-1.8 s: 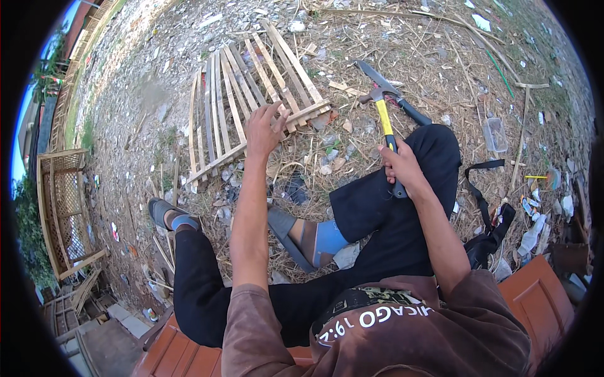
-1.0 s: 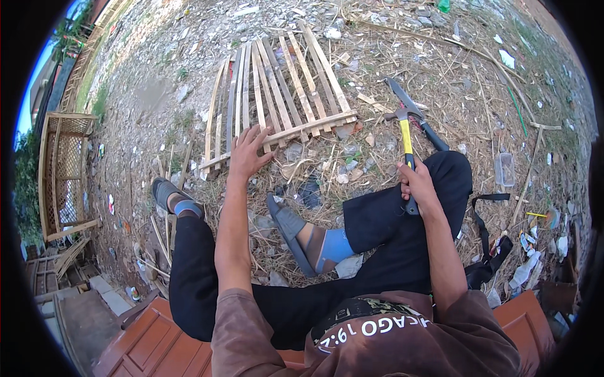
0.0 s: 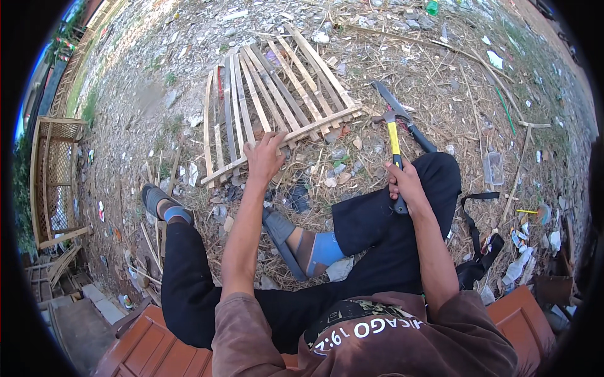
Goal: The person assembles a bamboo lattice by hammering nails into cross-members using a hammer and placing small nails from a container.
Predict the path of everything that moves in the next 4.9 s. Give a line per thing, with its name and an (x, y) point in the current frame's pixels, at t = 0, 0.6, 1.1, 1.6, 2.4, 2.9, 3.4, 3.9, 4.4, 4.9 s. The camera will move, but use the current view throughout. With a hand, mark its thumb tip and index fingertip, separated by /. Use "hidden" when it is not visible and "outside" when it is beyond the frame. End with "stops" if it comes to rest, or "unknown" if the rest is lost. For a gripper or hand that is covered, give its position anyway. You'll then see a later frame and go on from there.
claw hammer with yellow and black handle: (395, 148) (395, 148) (395, 148) (394, 150) (379, 103) (387, 106) (443, 133) (470, 169) (465, 168) (465, 168)
bamboo slat lattice panel: (264, 96) (263, 100) (263, 100) (258, 100) (264, 105) (265, 105) (275, 93) (282, 96) stops
left hand: (282, 155)/(284, 133) (280, 147)/(280, 140) (282, 142)/(279, 139) (284, 142)/(280, 140) (282, 143)/(278, 139) (282, 144)/(278, 140) (277, 143)/(275, 140) (242, 136)/(241, 131) (181, 155)/(181, 152) (185, 161)/(184, 161)
right hand: (385, 163)/(391, 167) (386, 164)/(391, 166) (387, 164)/(392, 166) (389, 165)/(391, 165) (385, 125)/(391, 119) (385, 131)/(393, 126) (440, 158)/(444, 156) (462, 187)/(468, 183) (488, 179)/(488, 176) (488, 172)/(488, 169)

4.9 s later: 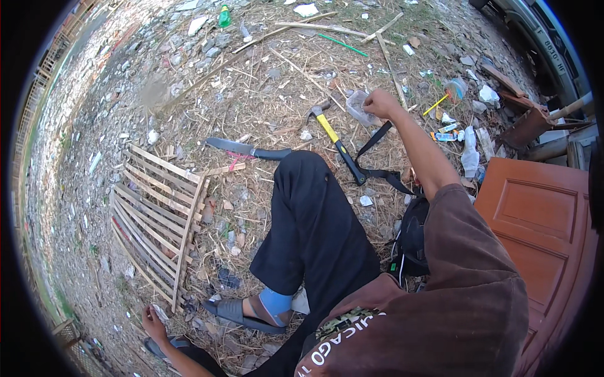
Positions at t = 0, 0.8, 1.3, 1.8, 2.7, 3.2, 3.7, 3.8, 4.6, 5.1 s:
claw hammer with yellow and black handle: (334, 140) (334, 140) (334, 140) (334, 140) (334, 140) (333, 132) (298, 109) (263, 121) (226, 174) (226, 179)
bamboo slat lattice panel: (157, 219) (150, 229) (152, 224) stops
small metal nail: hidden (200, 178) (197, 185) (197, 186) (199, 189) stops
left hand: (149, 308)/(149, 307) (192, 228)/(185, 220) (203, 195)/(189, 183) (200, 190)/(188, 182) (199, 191)/(195, 185) (199, 191)/(195, 188) stops
right hand: (365, 111)/(365, 107) (201, 180)/(202, 175) (200, 185)/(200, 181) (198, 186)/(199, 184) (359, 176)/(364, 159) (353, 156)/(361, 142) (321, 128)/(329, 127) (288, 140)/(293, 137) (249, 192)/(255, 186) (249, 193)/(253, 189)

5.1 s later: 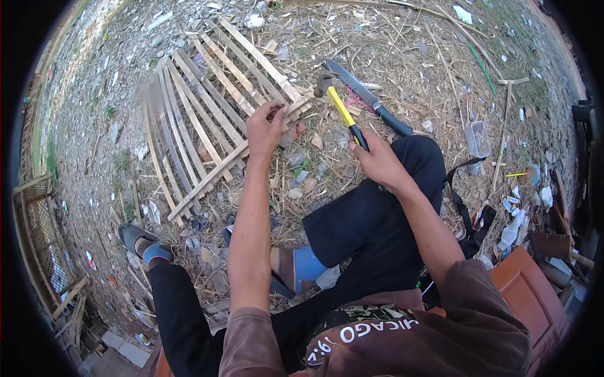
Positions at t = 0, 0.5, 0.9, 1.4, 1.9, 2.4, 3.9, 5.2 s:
claw hammer with yellow and black handle: (346, 119) (335, 131) (336, 130) (344, 122) (332, 128) (318, 134) (312, 127) (332, 114)
bamboo slat lattice panel: (210, 109) (200, 120) (203, 121) (206, 119) (209, 117) (210, 117) (208, 121) (203, 118)
left hand: (285, 109)/(279, 104) (292, 108)/(285, 103) (292, 108)/(286, 102) (290, 109)/(284, 104) (290, 107)/(283, 103) (290, 107)/(284, 103) (290, 104)/(268, 94) (293, 113)/(272, 94)
right hand: (352, 146)/(355, 144) (353, 153)/(355, 152) (356, 156)/(356, 149) (353, 148)/(352, 145) (347, 154)/(350, 148) (338, 156)/(341, 147) (335, 141)/(342, 133) (342, 139)/(351, 136)

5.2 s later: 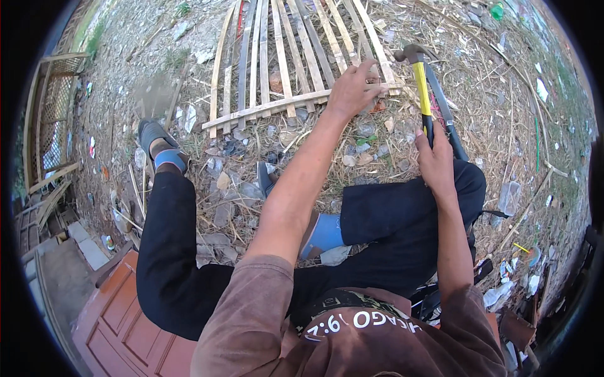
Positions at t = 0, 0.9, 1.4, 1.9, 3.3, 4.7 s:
claw hammer with yellow and black handle: (425, 106) (436, 118) (437, 117) (432, 117) (402, 125) (399, 110)
bamboo slat lattice panel: (288, 52) (290, 46) (283, 39) (279, 48) (277, 57) (276, 66)
left hand: (375, 89)/(364, 63) (313, 97)/(326, 84) (308, 92)/(322, 79) (289, 113)/(306, 97) (360, 96)/(353, 94) (360, 97)/(355, 95)
right hand: (414, 132)/(420, 134) (417, 138)/(422, 140) (419, 137)/(423, 141) (416, 137)/(421, 140) (398, 157)/(401, 155) (392, 149)/(402, 149)

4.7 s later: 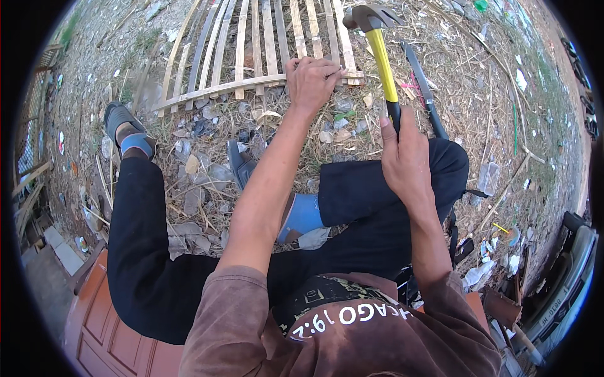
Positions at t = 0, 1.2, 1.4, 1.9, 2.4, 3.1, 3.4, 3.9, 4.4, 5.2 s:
claw hammer with yellow and black handle: (388, 83) (401, 99) (383, 101) (398, 88) (368, 102) (395, 94) (455, 48) (398, 96) (370, 108) (373, 102)
bamboo slat lattice panel: (258, 38) (264, 35) (264, 33) (260, 38) (259, 39) (263, 40) (255, 45) (262, 44) (257, 54) (233, 88)
left hand: (343, 73)/(338, 71) (338, 83)/(330, 65) (318, 81)/(315, 67) (319, 77)/(316, 70) (321, 76)/(317, 69) (323, 75)/(319, 68) (319, 74)/(315, 67) (323, 76)/(318, 68) (323, 75)/(320, 68) (300, 75)/(301, 59)
right hand: (379, 123)/(390, 123) (390, 127)/(396, 131) (380, 130)/(389, 134) (385, 116)/(392, 120) (373, 129)/(382, 130) (390, 116)/(397, 122) (414, 88)/(418, 98) (388, 118)/(395, 121) (369, 134)/(379, 137) (372, 115)/(384, 117)

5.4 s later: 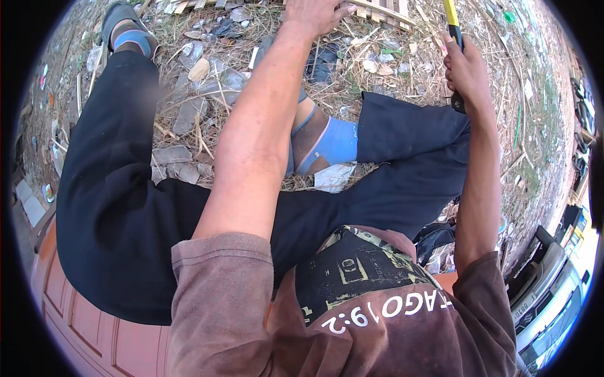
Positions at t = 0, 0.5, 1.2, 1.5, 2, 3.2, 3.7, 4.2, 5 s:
claw hammer with yellow and black handle: (452, 19) (441, 29) (434, 48) (482, 9) (464, 43) (424, 56) (425, 57) (421, 61) (418, 56)
bamboo slat lattice panel: (368, 7) (367, 5) outside outside outside hidden outside outside outside
left hand: (351, 7)/outside (349, 17)/outside (358, 14)/outside (352, 13)/outside (353, 18)/outside unknown
right hand: (446, 36)/(448, 50) (436, 44)/(436, 58) (439, 58)/(440, 72) (466, 31)/(467, 51) (445, 55)/(443, 67) (415, 72)/(416, 82) (412, 71)/(415, 83) (410, 77)/(413, 88) (410, 73)/(411, 87)

